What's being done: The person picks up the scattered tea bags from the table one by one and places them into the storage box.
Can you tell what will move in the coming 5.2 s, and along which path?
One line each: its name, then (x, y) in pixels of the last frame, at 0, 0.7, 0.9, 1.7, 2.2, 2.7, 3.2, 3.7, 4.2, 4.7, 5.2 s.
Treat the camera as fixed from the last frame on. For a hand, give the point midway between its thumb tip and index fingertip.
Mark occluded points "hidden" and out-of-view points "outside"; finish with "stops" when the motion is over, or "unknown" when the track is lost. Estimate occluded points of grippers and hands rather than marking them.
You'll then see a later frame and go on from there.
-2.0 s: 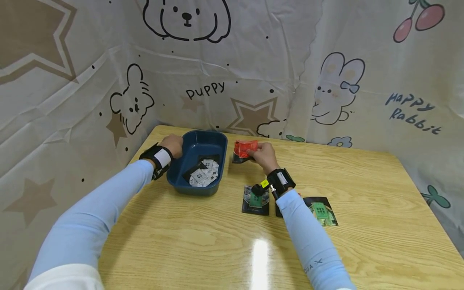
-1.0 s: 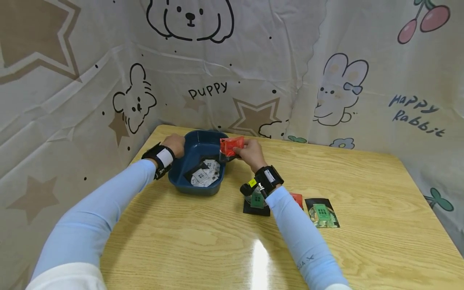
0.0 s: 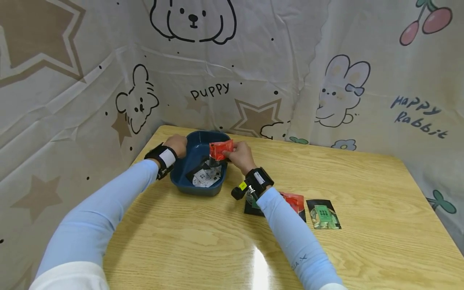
red and black tea bag: (219, 153) (213, 154) (212, 154) (207, 156) (196, 174) stops
green and grey patterned tea bag: (252, 207) (252, 207) (252, 207) (252, 207) (252, 207) (252, 207) (252, 207) (252, 207) (252, 207) (266, 206) (264, 204)
right hand: (220, 151) (214, 153) (213, 153) (209, 156) (208, 156) (213, 154) (227, 156) (243, 167) (251, 178) (255, 186) (251, 192)

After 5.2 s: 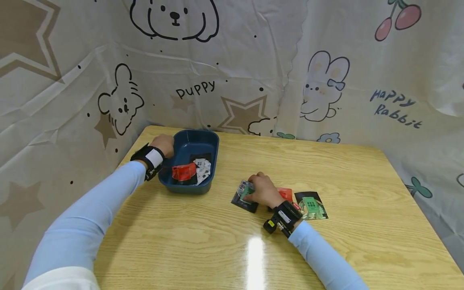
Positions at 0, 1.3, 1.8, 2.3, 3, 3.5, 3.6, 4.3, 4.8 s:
green and grey patterned tea bag: (246, 197) (246, 174) (239, 165) (235, 162) (229, 158) (219, 157) (218, 157) (211, 155) (206, 154)
right hand: (240, 188) (242, 172) (237, 162) (234, 160) (227, 156) (220, 155) (219, 155) (211, 153) (207, 153)

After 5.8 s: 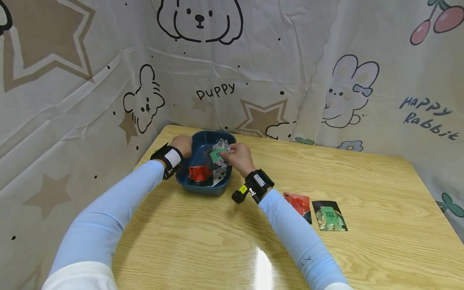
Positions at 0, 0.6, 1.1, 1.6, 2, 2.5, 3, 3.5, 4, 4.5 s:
green and grey patterned tea bag: (217, 154) (216, 154) (214, 155) (214, 170) stops
right hand: (219, 154) (217, 155) (217, 155) (219, 144) (227, 143) (238, 145) (245, 152) (256, 158) (268, 167) (284, 170)

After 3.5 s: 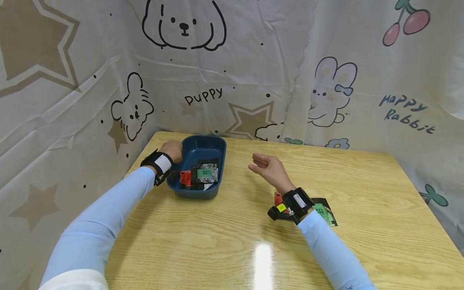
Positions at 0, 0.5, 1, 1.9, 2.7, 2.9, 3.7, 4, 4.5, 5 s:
red and black tea bag: (280, 201) (280, 201) (280, 201) (280, 201) (290, 204) (290, 203) (288, 195) (288, 194) (288, 191) (286, 189)
right hand: (246, 160) (257, 168) (273, 170) (277, 189) (277, 199) (278, 197) (280, 188) (281, 186) (282, 183) (280, 182)

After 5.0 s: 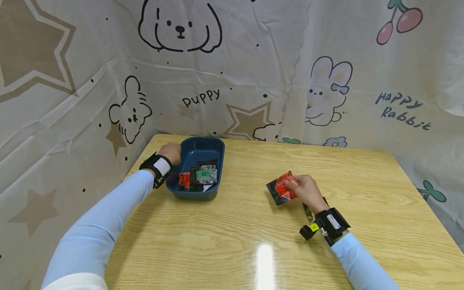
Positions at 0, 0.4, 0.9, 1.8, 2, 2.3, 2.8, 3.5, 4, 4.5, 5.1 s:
red and black tea bag: (281, 188) (277, 185) (273, 185) (260, 179) (258, 177) (255, 176) (251, 176) (245, 173) (238, 171) (233, 170) (226, 169)
right hand: (278, 181) (274, 179) (269, 178) (257, 172) (255, 171) (252, 170) (249, 169) (242, 166) (235, 165) (229, 164) (223, 163)

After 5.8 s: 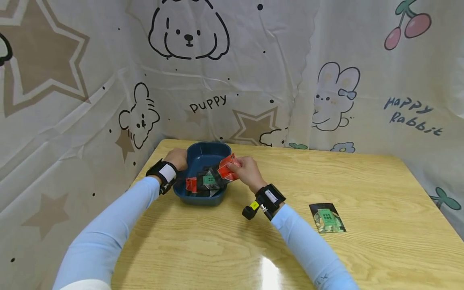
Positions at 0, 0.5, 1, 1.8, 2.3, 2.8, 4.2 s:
red and black tea bag: (225, 172) (219, 171) (214, 170) (206, 184) stops
right hand: (223, 165) (217, 163) (212, 162) (214, 159) (230, 160) (246, 166) (285, 185)

